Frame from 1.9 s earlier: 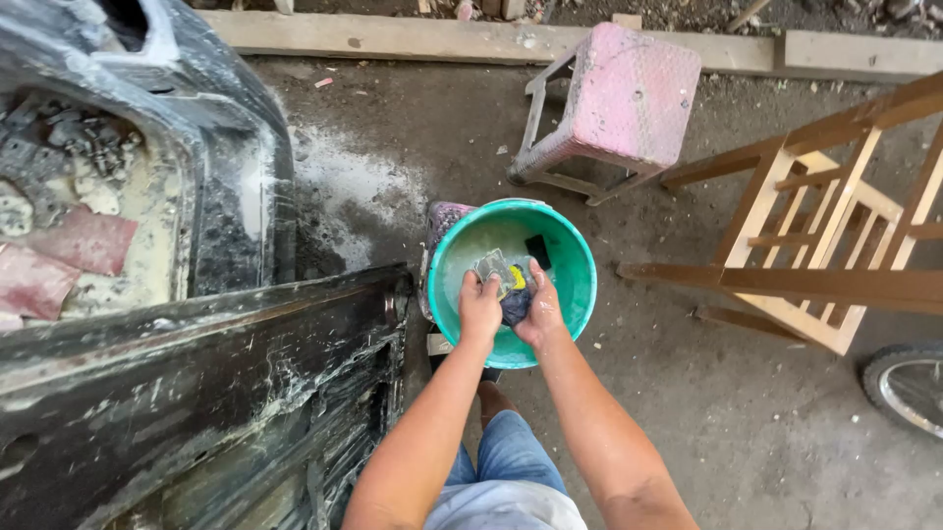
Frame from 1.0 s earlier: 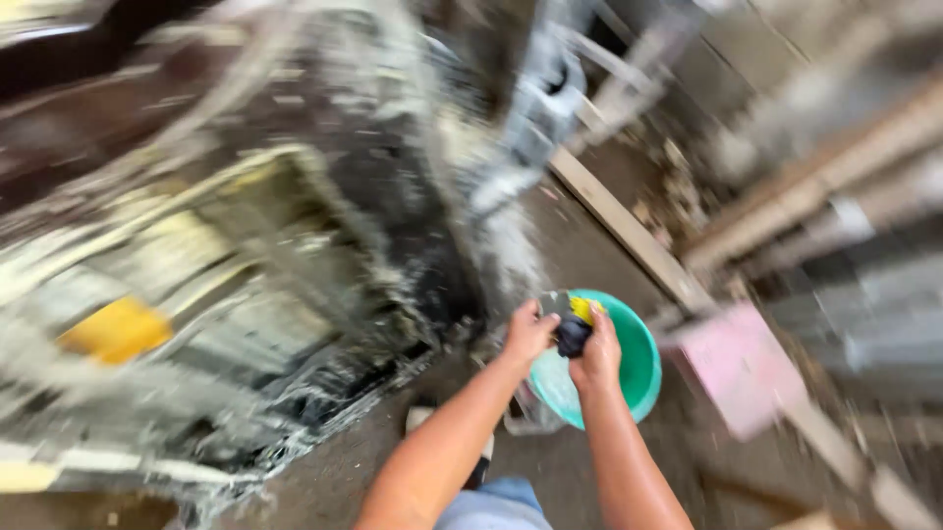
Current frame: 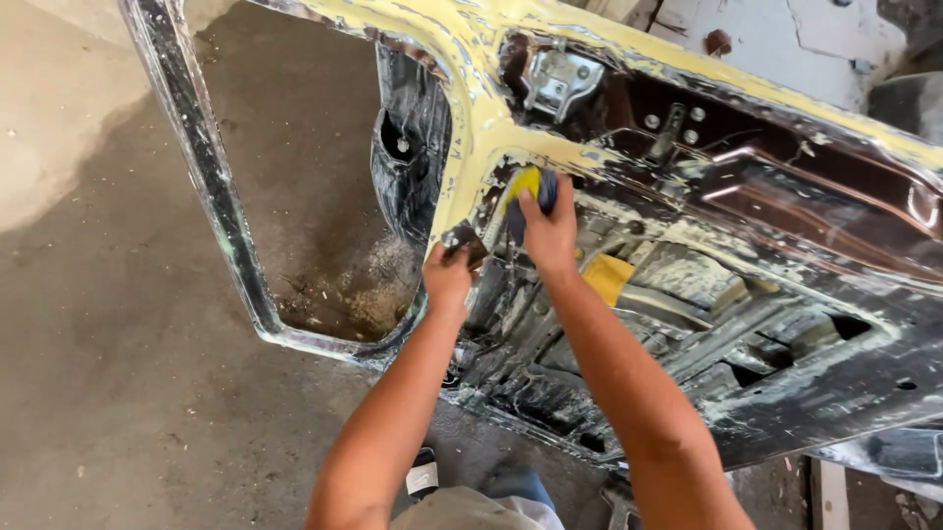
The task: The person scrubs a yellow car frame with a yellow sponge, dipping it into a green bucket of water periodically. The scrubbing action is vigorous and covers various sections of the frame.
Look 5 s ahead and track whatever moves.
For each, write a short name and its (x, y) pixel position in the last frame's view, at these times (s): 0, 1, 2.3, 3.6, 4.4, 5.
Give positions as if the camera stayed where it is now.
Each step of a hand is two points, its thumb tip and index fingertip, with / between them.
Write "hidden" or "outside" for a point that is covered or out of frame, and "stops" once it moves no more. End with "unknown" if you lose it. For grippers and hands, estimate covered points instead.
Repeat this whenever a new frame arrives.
yellow and dark gray sponge: (528, 196) (405, 28) (477, 119) stops
small gray sandpaper piece: (463, 243) (402, 166) (465, 150) (436, 187) (453, 149) (441, 191)
left hand: (467, 247)/(465, 242) (399, 170)/(399, 165) (472, 157)/(453, 148) (452, 216)/(445, 191) (469, 194)/(454, 160) (461, 221)/(447, 195)
right hand: (524, 192)/(540, 172) (423, 50)/outside (493, 134)/(484, 100) (476, 129)/(481, 87) stops

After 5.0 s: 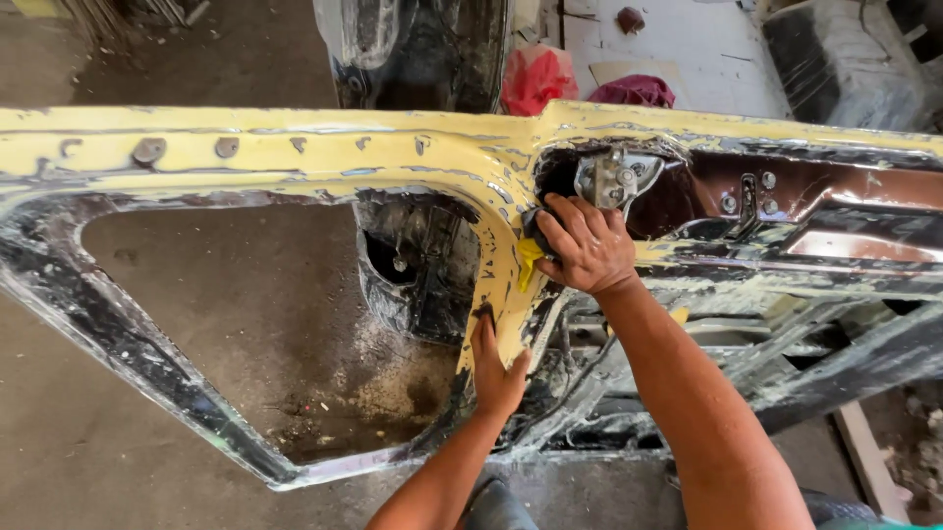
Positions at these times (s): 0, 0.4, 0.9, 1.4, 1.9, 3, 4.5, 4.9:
small gray sandpaper piece: (485, 314) (491, 306) (484, 318) (482, 323) (478, 334) (479, 317) (481, 321) (491, 296)
left hand: (528, 346)/(489, 313) (539, 347)/(496, 307) (528, 346)/(488, 312) (524, 349)/(486, 317) (520, 351)/(481, 324) (521, 329)/(482, 309) (530, 354)/(484, 322) (538, 336)/(493, 296)

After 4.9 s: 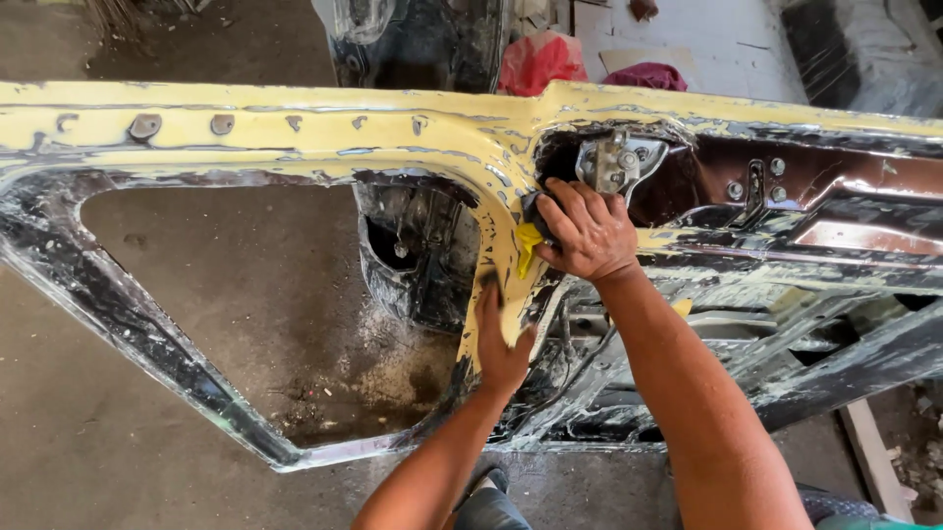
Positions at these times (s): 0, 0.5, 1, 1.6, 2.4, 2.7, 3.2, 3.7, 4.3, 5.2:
yellow and dark gray sponge: (532, 225) (532, 227) (533, 225) (534, 220) (534, 224) (532, 218) (532, 221) (530, 225) (529, 224) (523, 277)
small gray sandpaper piece: (489, 283) (497, 248) (497, 239) (500, 250) (506, 265) (484, 310) (485, 311) (485, 297) (483, 307) (485, 335)
left hand: (535, 325)/(492, 283) (549, 306)/(500, 260) (558, 287)/(503, 235) (548, 297)/(505, 246) (558, 300)/(500, 258) (531, 347)/(484, 310) (530, 347)/(483, 311) (530, 334)/(485, 296) (525, 337)/(482, 304) (486, 340)/(484, 332)
right hand: (533, 241)/(542, 191) (534, 242)/(543, 191) (535, 241)/(545, 190) (534, 235)/(543, 189) (533, 240)/(545, 190) (531, 239)/(542, 190) (536, 235)/(544, 189) (534, 236)/(542, 190) (536, 244)/(540, 197) (517, 311)/(490, 291)

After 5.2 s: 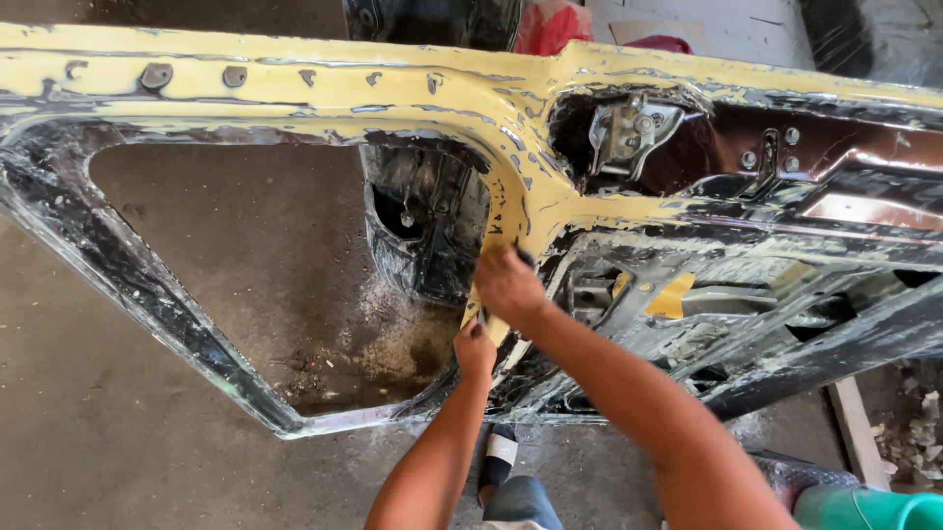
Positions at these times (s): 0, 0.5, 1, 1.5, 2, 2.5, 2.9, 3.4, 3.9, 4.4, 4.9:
yellow and dark gray sponge: (520, 259) (521, 172) (522, 185) (524, 184) (525, 182) (522, 183) (518, 184) stops
small gray sandpaper piece: (480, 318) (492, 251) (495, 254) (499, 250) (501, 245) (498, 249) (500, 224) (504, 220) (502, 220) (501, 223) (495, 227)
left hand: (481, 323)/(480, 315) (533, 290)/(494, 247) (540, 299)/(495, 252) (545, 299)/(500, 252) (551, 291)/(503, 244) (543, 297)/(499, 251) (557, 268)/(502, 220) (552, 259)/(501, 214) (549, 256)/(497, 213) (552, 260)/(495, 219) (548, 266)/(493, 229)
right hand: (513, 293)/(487, 272) (519, 204)/(542, 145) (525, 206)/(528, 165) (527, 205)/(533, 161) (529, 204)/(534, 161) (525, 205)/(530, 161) (522, 205)/(527, 161) stops

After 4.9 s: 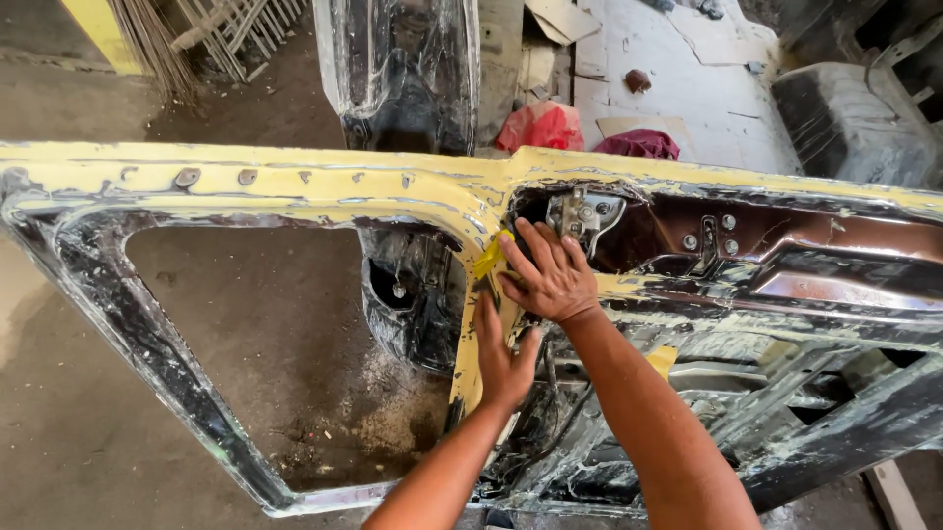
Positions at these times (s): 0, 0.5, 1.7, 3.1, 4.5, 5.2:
small gray sandpaper piece: (485, 290) (485, 286) (461, 324) (459, 271) (457, 258) (467, 300)
left hand: (534, 328)/(483, 292) (533, 332)/(481, 290) (459, 331)/(461, 324) (464, 263)/(456, 259) (476, 268)/(470, 263) (477, 297)/(472, 289)

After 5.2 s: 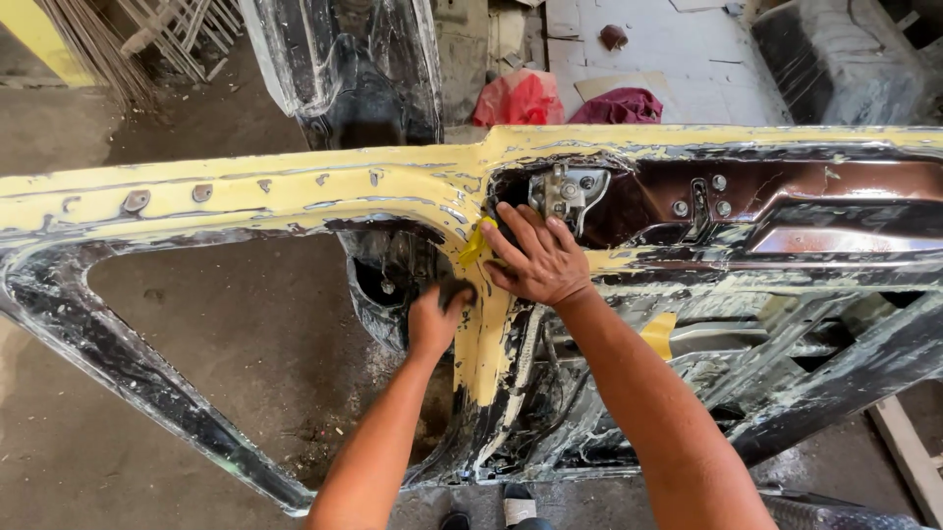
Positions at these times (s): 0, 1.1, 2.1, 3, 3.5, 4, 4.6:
small gray sandpaper piece: (457, 291) (459, 307) (460, 315) (460, 313) (460, 296) (456, 284) (458, 328)
left hand: (466, 288)/(460, 280) (469, 304)/(459, 298) (468, 312)/(461, 305) (467, 314)/(468, 313) (470, 298)/(461, 295) (466, 288)/(464, 281) (464, 334)/(465, 326)

